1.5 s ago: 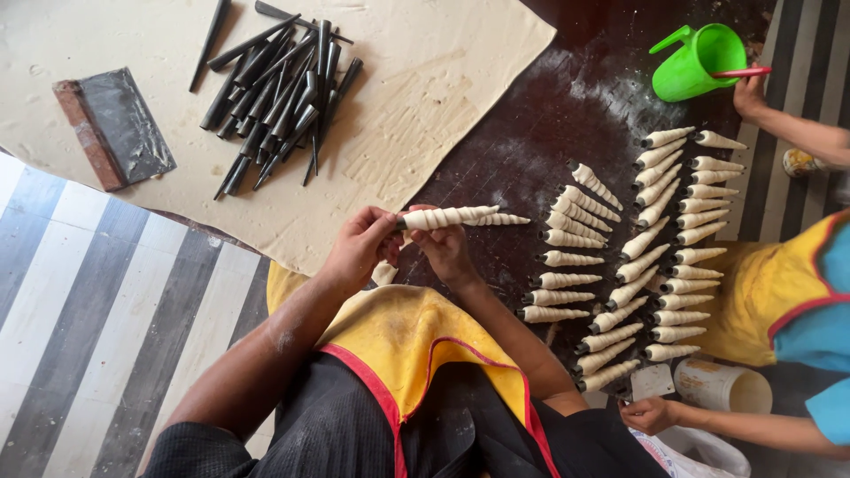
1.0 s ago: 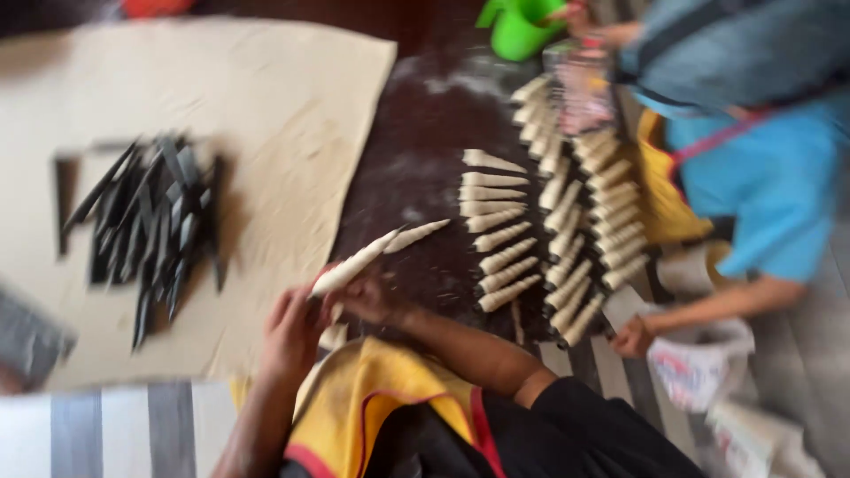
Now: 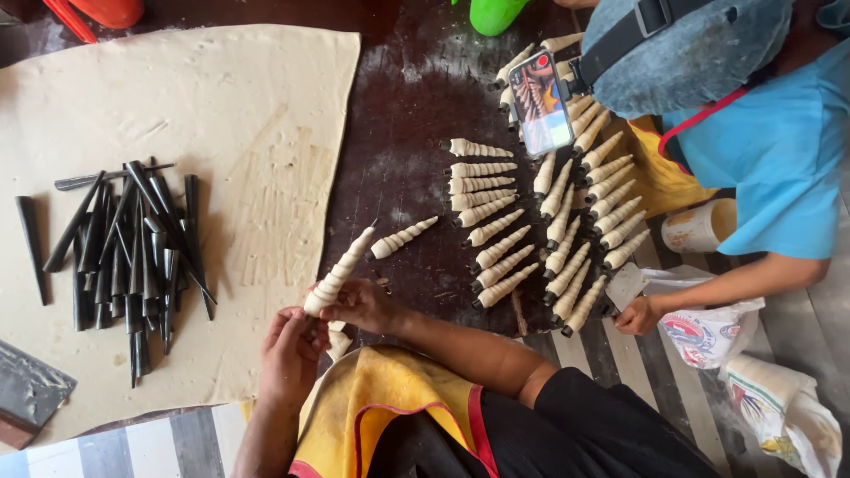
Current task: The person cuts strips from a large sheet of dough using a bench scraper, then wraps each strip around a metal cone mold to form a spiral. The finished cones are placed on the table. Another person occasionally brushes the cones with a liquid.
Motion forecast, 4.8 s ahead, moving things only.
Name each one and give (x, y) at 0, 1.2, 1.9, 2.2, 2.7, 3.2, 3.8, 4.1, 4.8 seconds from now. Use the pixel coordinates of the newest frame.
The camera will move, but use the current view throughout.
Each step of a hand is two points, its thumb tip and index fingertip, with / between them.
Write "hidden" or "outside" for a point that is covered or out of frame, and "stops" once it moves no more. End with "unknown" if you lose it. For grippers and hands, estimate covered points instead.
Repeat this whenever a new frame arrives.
dough-wrapped cone mold: (339, 272) (343, 272) (345, 271) (330, 287) (339, 247) (391, 208) (379, 189) stops
bench scraper with wooden handle: (29, 394) (29, 394) (29, 394) (29, 394) (29, 394) (29, 394) (29, 394) (29, 394) outside
short dough strip: (337, 341) (342, 340) (330, 335) (341, 338) (356, 298) (352, 291) (330, 301) (321, 298) (372, 281)
left hand: (300, 317)/(301, 312) (299, 317)/(303, 312) (321, 312)/(304, 307) (341, 310)/(322, 284) (330, 269)/(314, 259) (377, 232)/(373, 210) (225, 286)/(218, 278) (71, 376)/(56, 376) outside
right hand: (325, 314)/(310, 293) (326, 313)/(315, 302) (333, 307)/(325, 298) (324, 330)/(323, 318) (343, 289)/(337, 267) (367, 267)/(372, 242) (332, 281)/(336, 275) (332, 268)/(323, 263) (383, 264)/(377, 252)

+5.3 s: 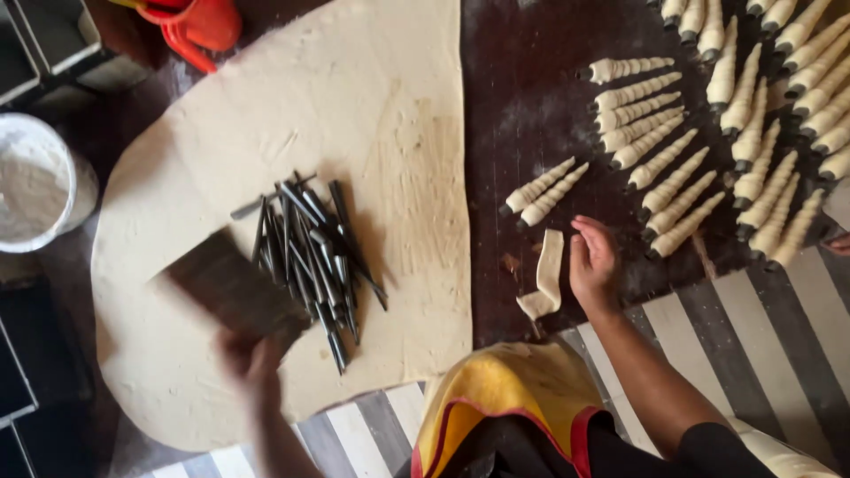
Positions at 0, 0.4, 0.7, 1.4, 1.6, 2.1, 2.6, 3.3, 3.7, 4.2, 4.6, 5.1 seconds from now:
bench scraper with wooden handle: (234, 292) (401, 92) (424, 3) (434, 199) (427, 201) (435, 312) (439, 353) (425, 372) (381, 232) outside (395, 94) (392, 180)
long dough strip: hidden hidden hidden (440, 167) (440, 167) (440, 167) (440, 167) (443, 168) (436, 141) stops
left hand: (265, 342)/(242, 330) (401, 124)/(372, 79) (426, 43)/outside (436, 250)/(419, 199) (427, 249)/(417, 203) (440, 360)/(421, 308) (446, 398)/(424, 353) (434, 412)/(395, 378) (385, 266)/(350, 226) (401, 40)/outside (400, 140)/(390, 112) (395, 238)/(383, 185)
right hand: (577, 235)/(578, 223) (465, 120)/(467, 97) (432, 60)/(433, 23) (438, 127)/(431, 96) (429, 222)/(430, 178) (440, 257)/(431, 229) (446, 322)/(444, 308) (458, 328)/(449, 314) (451, 253)/(445, 248) (408, 51)/(408, 15) (411, 45)/(407, 15) (403, 210)/(398, 175)

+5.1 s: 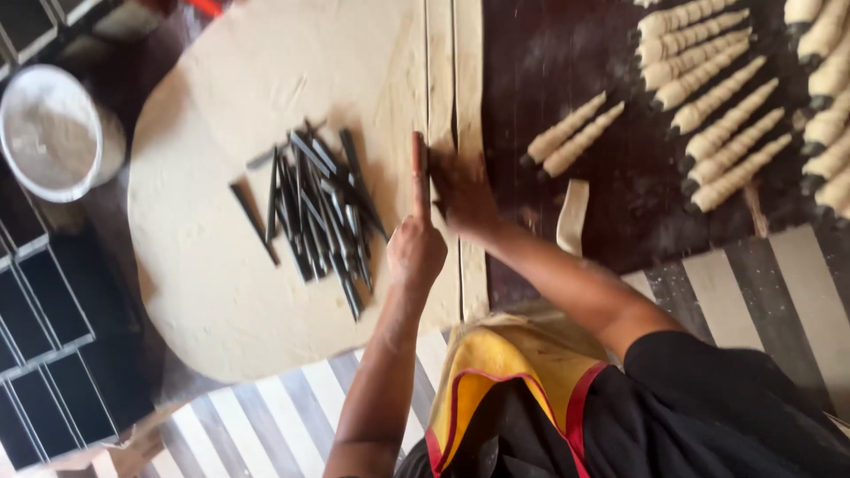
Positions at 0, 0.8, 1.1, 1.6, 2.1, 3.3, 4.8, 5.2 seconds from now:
bench scraper with wooden handle: (421, 177) (433, 412) (426, 408) (431, 401) (394, 377) outside (381, 432) (358, 450)
long dough strip: (441, 113) (441, 113) (449, 143) (442, 144) (437, 89) stops
long dough strip: hidden hidden hidden hidden hidden (408, 79) (408, 79) (394, 144)
left hand: (424, 238)/(411, 183) (443, 383)/(417, 338) (441, 374)/(411, 334) (428, 377)/(396, 347) (398, 359)/(354, 336) (396, 119)/(387, 97) (422, 345)/(385, 314) (402, 349)/(359, 331)
right hand: (433, 201)/(427, 163) (452, 295)/(443, 271) (452, 307)/(440, 299) (442, 308)/(443, 307) (464, 306)/(458, 302) outside (429, 288)/(425, 278) (428, 293)/(423, 287)

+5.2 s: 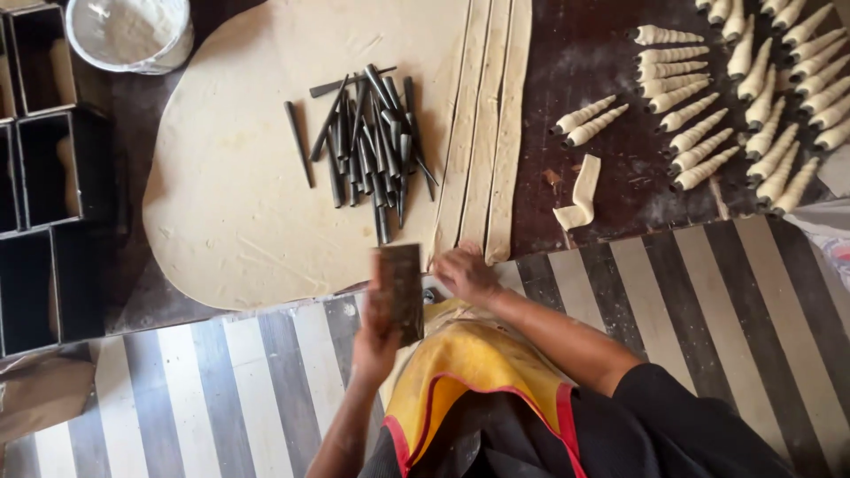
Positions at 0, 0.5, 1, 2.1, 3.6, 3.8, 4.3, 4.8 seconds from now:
bench scraper with wooden handle: (398, 293) (243, 241) (241, 258) stops
short dough strip: (583, 194) (583, 194) (555, 214) (540, 220) (554, 200) (548, 210) (547, 202) (551, 191)
dark metal cone mold: hidden hidden (374, 130) (495, 177) (524, 196) (524, 225) (531, 207) (541, 194)
long dough strip: (462, 117) (509, 82) stops
left hand: (395, 329)/(366, 290) (254, 255)/(210, 260) (400, 166)/(397, 155) (507, 208)/(502, 213) (518, 210)/(520, 192) (512, 224)/(530, 232) (516, 227)/(516, 211) (515, 223)/(527, 220)
right hand: (436, 274)/(434, 265) (552, 229)/(553, 225) (576, 191)/(583, 192) (549, 202)/(538, 197) (568, 183)/(561, 175) (562, 186)/(553, 182) (566, 190)/(552, 178) (566, 184)/(548, 172)

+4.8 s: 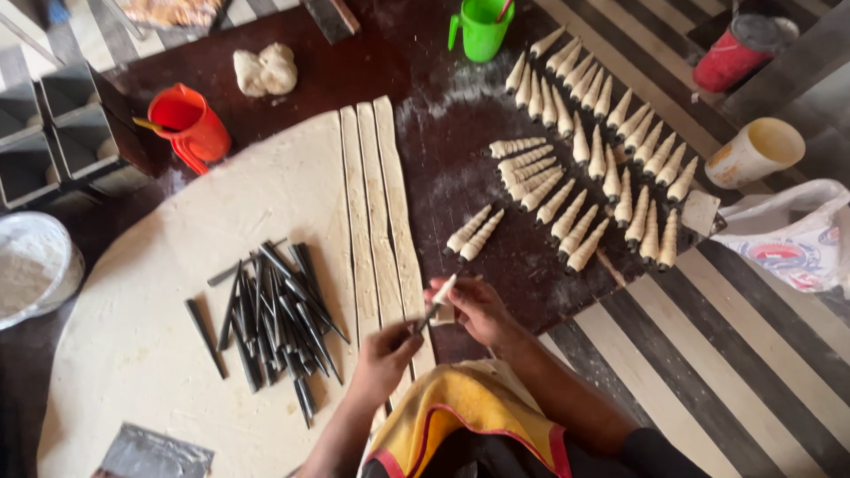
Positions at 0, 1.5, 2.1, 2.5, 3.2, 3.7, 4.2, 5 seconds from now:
short dough strip: (444, 299) (435, 312) (432, 306) (431, 304) (436, 301) (426, 300) (437, 294) (403, 250)
dark metal cone mold: (434, 305) (431, 312) (425, 310) (427, 307) (431, 304) (422, 304) (434, 297) (402, 251)
left hand: (416, 341)/(429, 332) (388, 334)/(401, 339) (386, 336)/(391, 332) (385, 329)/(398, 330) (386, 331)/(392, 331) (382, 331)/(387, 335) (402, 326)/(405, 328) (395, 268)/(386, 251)
right hand: (453, 290)/(436, 283) (444, 301)/(432, 291) (435, 311)/(422, 301) (430, 313)/(419, 301) (422, 319)/(415, 309) (413, 323)/(405, 312) (425, 319)/(418, 307) (423, 160)/(427, 158)

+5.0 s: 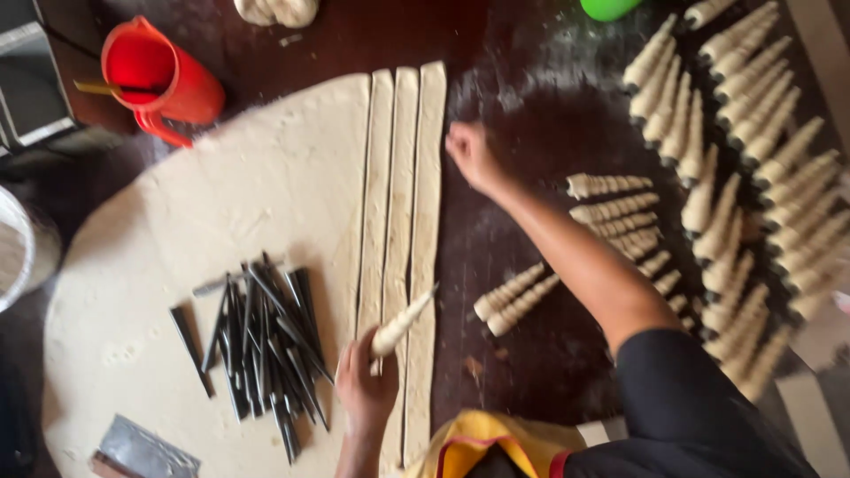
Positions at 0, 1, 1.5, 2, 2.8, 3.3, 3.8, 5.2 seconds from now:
short dough strip: (401, 323) (408, 334) (446, 374) (454, 404) (463, 430) (464, 402) stops
dark metal cone mold: (400, 324) (406, 337) (442, 378) (450, 406) (457, 432) (459, 404) stops
long dough strip: (425, 246) (435, 390) (440, 418) (430, 391) (426, 395) (421, 381) (425, 409) (417, 405)
left hand: (387, 347)/(377, 327) (409, 377)/(405, 367) (435, 427)/(431, 405) (437, 446)/(433, 425) (429, 470)/(430, 453) (428, 456)/(424, 430) (421, 449)/(409, 432) (407, 443)/(420, 443)
right hand: (448, 140)/(455, 136) (450, 402)/(441, 382) (444, 416)/(446, 400) (440, 428)/(434, 412) (427, 466)/(417, 449) (429, 448)/(420, 430) (439, 435)/(427, 424) (439, 447)/(428, 427)

